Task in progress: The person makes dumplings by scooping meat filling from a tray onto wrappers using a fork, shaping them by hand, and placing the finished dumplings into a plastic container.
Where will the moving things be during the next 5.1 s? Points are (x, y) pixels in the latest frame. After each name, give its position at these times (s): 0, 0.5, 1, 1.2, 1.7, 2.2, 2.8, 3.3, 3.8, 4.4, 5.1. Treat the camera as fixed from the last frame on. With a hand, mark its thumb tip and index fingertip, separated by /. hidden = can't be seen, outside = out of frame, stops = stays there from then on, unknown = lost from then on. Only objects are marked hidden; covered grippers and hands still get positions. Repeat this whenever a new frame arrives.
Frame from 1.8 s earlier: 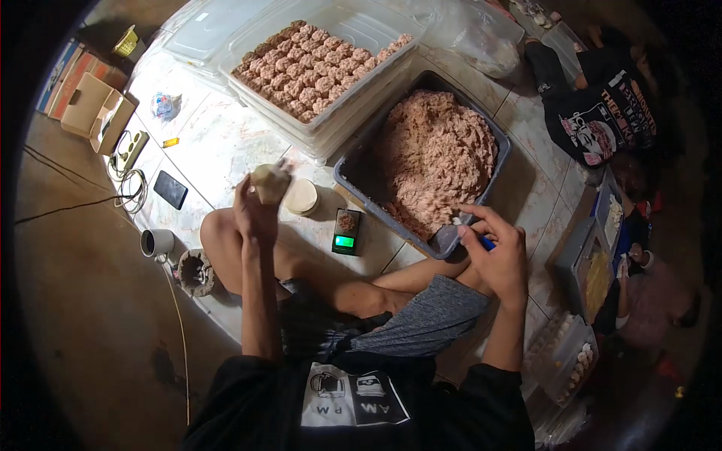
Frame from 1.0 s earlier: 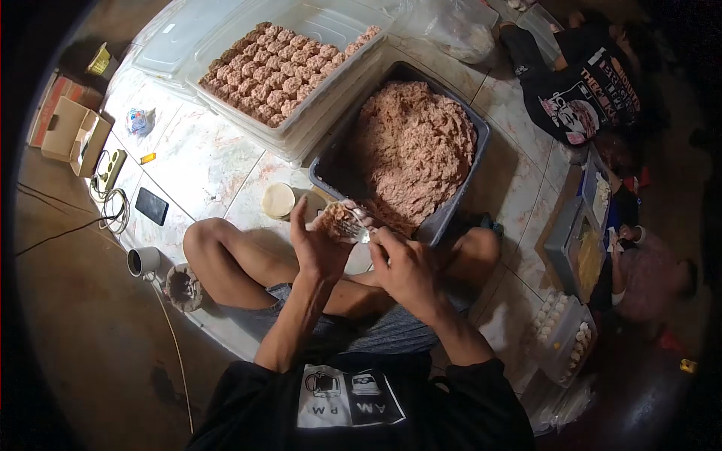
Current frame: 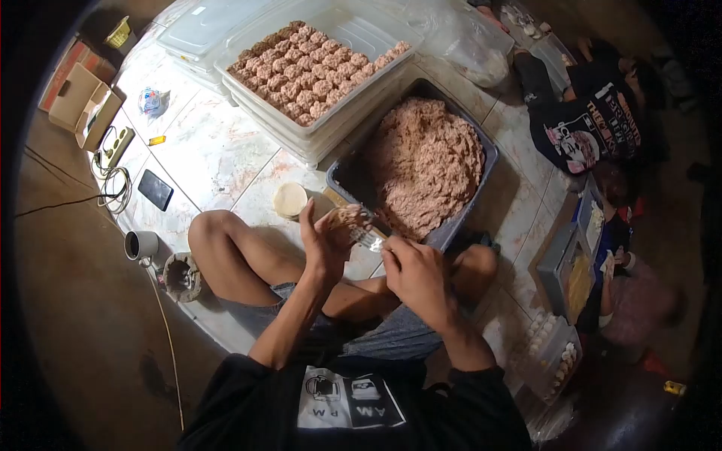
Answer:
blue-handled metal fork: (378, 242) (409, 231) (409, 240) (410, 247) (425, 239) (442, 229) (426, 238) (410, 246) (398, 255) (423, 221) (423, 221)
open-topped meat dumpling: (337, 227) (337, 227) (337, 227) (337, 227) (337, 227) (337, 227) (337, 227) (337, 227) (337, 227) (337, 227) (350, 71)
dumpling wrapper with meat filling: (349, 222) (383, 239) (380, 224) (381, 237) (377, 211) (370, 227) (375, 235) (365, 228) (372, 238) (271, 203) (241, 223)
left hand: (309, 200)/(358, 205) (362, 214)/(389, 210) (383, 232)/(378, 203) (390, 245)/(383, 212) (412, 248)/(394, 203) (403, 252)/(386, 230) (412, 252)/(388, 232) (379, 235)/(372, 227) (398, 219)/(382, 207) (314, 192)/(295, 209) (273, 200)/(256, 214)
right hand: (386, 251)/(390, 249) (398, 232)/(402, 235) (409, 245)/(404, 234) (416, 238)/(412, 230) (424, 251)/(422, 237) (441, 243)/(436, 241) (403, 270)/(404, 267) (413, 249)/(423, 258) (406, 262)/(406, 263) (359, 237)/(356, 220) (321, 82)/(347, 70)

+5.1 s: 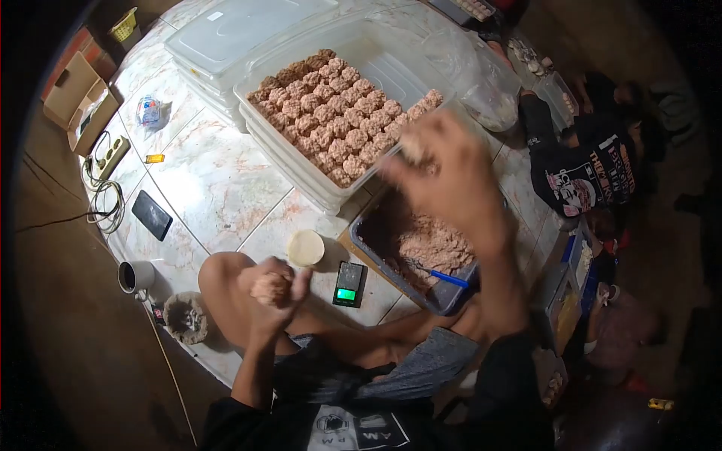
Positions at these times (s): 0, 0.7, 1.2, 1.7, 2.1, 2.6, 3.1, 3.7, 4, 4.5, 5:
blue-handled metal fork: (438, 274) (438, 274) (438, 274) (438, 274) (438, 274) (438, 274) (438, 274) (424, 269) (438, 277) hidden hidden
open-topped meat dumpling: (414, 147) (415, 118) (415, 107) stops
dumpling wrapper with meat filling: (270, 288) (304, 278) (380, 278) (354, 283) (356, 288) (368, 179) (379, 80) (393, 88) stops
dumpling wrapper with meat filling: hidden hidden hidden hidden hidden hidden (307, 238) (305, 244) (364, 271) (381, 275) (382, 274)
left hand: (308, 267)/(289, 281) (353, 272)/(331, 269) (315, 249)/(311, 237) (317, 255)/(310, 250) (320, 254)/(313, 251) (318, 256)/(312, 242) (312, 241)/(308, 241) (292, 227)/(300, 218) (359, 254)/(368, 250) (382, 255)/(388, 257) (377, 253)/(385, 257)
right hand: (386, 158)/(409, 143) (398, 127)/(385, 100) (374, 302)/(368, 281) (359, 306)/(362, 287) (370, 300)/(368, 286) (350, 269)/(349, 265) (362, 63)/(381, 79) (433, 272)/(435, 273) (452, 282)/(452, 282) (451, 298)/(446, 290) (452, 303)/(449, 294)

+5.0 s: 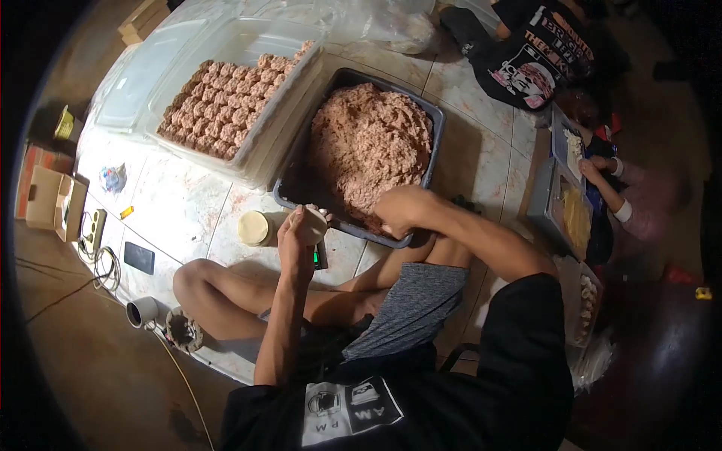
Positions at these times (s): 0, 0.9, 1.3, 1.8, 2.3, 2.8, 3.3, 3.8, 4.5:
blue-handled metal fork: hidden (383, 218) (357, 233) (344, 231) (388, 208) (375, 217) (381, 219) (337, 231) (335, 235)
dumpling wrapper with meat filling: (314, 224) (344, 212) (314, 204) (311, 213) (309, 208) (309, 210) (306, 215) (314, 221) (314, 221)
left hand: (299, 206)/(312, 207) (319, 188)/(350, 189) (290, 200)/(309, 184) (302, 207)/(310, 195) (288, 202)/(295, 194) (289, 204)/(301, 198) (273, 206)/(296, 193) (259, 214)/(309, 194) (256, 215)/(299, 185)
right hand: (404, 231)/(400, 222) (383, 219)/(385, 217) (368, 234)/(361, 256) (352, 233)/(360, 246) (391, 212)/(390, 225) (381, 219)/(378, 232) (390, 224)/(398, 237) (343, 243)/(352, 248) (344, 239)/(353, 244)

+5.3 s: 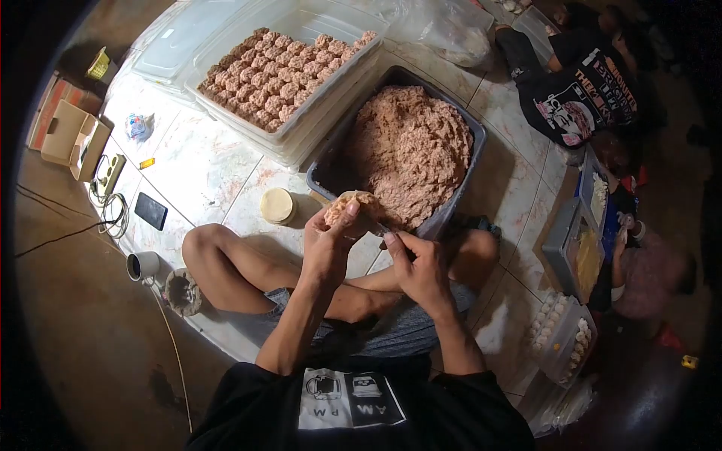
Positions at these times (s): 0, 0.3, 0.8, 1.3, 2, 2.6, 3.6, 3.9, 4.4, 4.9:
blue-handled metal fork: (381, 229) (425, 206) (392, 233) (401, 227) (388, 241) (366, 206) (382, 241) (364, 245) (347, 251) hidden
dumpling wrapper with meat filling: (352, 211) (345, 206) (354, 213) (341, 208) (350, 227) (328, 267) (309, 237) (283, 232) (278, 212) (292, 212)
left hand: (353, 204)/(360, 196) (329, 192)/(347, 184) (319, 195)/(361, 200) (303, 189)/(345, 190) (308, 197)/(355, 211) (305, 215)/(341, 235) (330, 237)/(314, 234) (303, 231)/(296, 225) (294, 209)/(291, 208) (305, 213)/(302, 211)
right hand: (390, 234)/(395, 247) (430, 217)/(425, 226) (398, 235)/(405, 242) (407, 233)/(414, 241) (385, 239)/(394, 244) (367, 230)/(365, 230) (379, 260)/(382, 263) (376, 263)/(377, 259) (358, 259)/(356, 250) (321, 244)/(322, 248)

